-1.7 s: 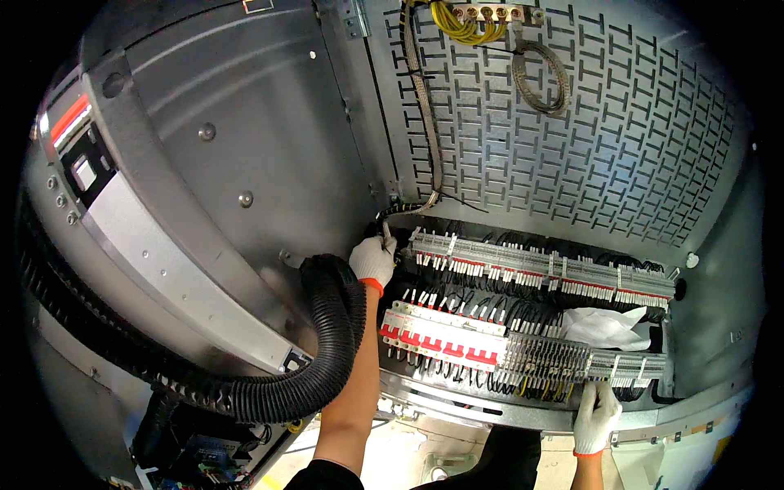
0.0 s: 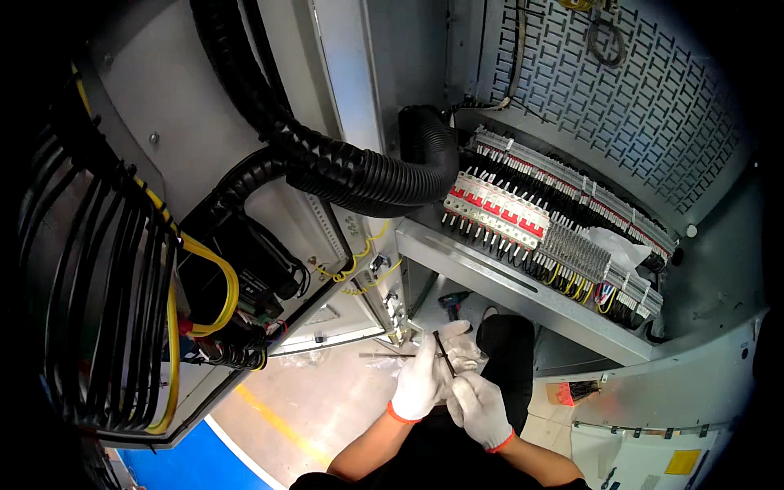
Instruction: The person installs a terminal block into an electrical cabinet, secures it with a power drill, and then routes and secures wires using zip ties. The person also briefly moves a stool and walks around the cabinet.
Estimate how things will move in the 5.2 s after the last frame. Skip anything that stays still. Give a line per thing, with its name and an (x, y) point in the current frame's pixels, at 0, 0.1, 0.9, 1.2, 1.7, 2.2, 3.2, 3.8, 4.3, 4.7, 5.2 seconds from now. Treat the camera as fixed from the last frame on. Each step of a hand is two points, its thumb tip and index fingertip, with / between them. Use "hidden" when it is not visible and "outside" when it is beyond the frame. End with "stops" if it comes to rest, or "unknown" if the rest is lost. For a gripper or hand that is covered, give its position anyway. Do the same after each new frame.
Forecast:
thin black zip tie: (390, 355) (393, 360) (413, 388) (420, 397) (425, 382) (435, 396) (381, 410) (375, 403) (400, 483) outside (418, 489)
black zip tie with wide head: (445, 354) (449, 352) (465, 359) (463, 372) (465, 369) (461, 380) (401, 393) (392, 386) (400, 461) (411, 487) (429, 467)
left hand: (424, 329)/(459, 328) (430, 334)/(464, 337) (457, 375)/(457, 376) (451, 381)/(451, 397) (439, 380)/(447, 377) (457, 385)/(461, 379) (399, 400)/(404, 398) (392, 390)/(397, 387) (402, 464)/(404, 460) (411, 488)/(414, 485) (429, 471)/(434, 468)
right hand: (456, 383)/(449, 394) (460, 380)/(452, 394) (465, 381)/(467, 380) (457, 393)/(464, 389) (457, 387)/(458, 387) (460, 402)/(461, 394) (550, 302)/(574, 288) (539, 294)/(573, 287) (557, 264)/(582, 239) (554, 273)/(575, 249) (475, 454)/(474, 445)

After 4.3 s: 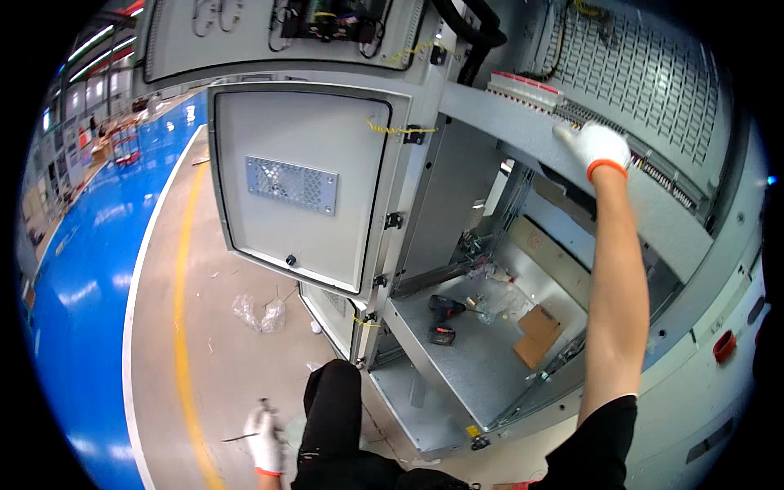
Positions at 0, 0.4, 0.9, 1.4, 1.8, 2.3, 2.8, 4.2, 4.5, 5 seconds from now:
thin black zip tie: (241, 436) (231, 488) (256, 460) (247, 484) outside outside hidden hidden hidden (121, 388)
black zip tie with wide head: (266, 408) (251, 456) (296, 439) outside outside outside outside (163, 484) (146, 445) (130, 383)
left hand: (266, 413)/(273, 413) (250, 456)/(258, 458) (292, 445)/(302, 448) (320, 448)/(326, 449) outside outside outside (164, 481)/(164, 483) outside (130, 383)/(131, 384)
right hand: (556, 131)/(584, 140) (553, 138)/(576, 140) (374, 471)/(379, 462) (403, 484)/(409, 474) (404, 465)/(410, 463) (393, 464)/(404, 463) (308, 455)/(322, 452) (313, 466)/(329, 469) (292, 453)/(306, 454) (224, 363)/(234, 371)

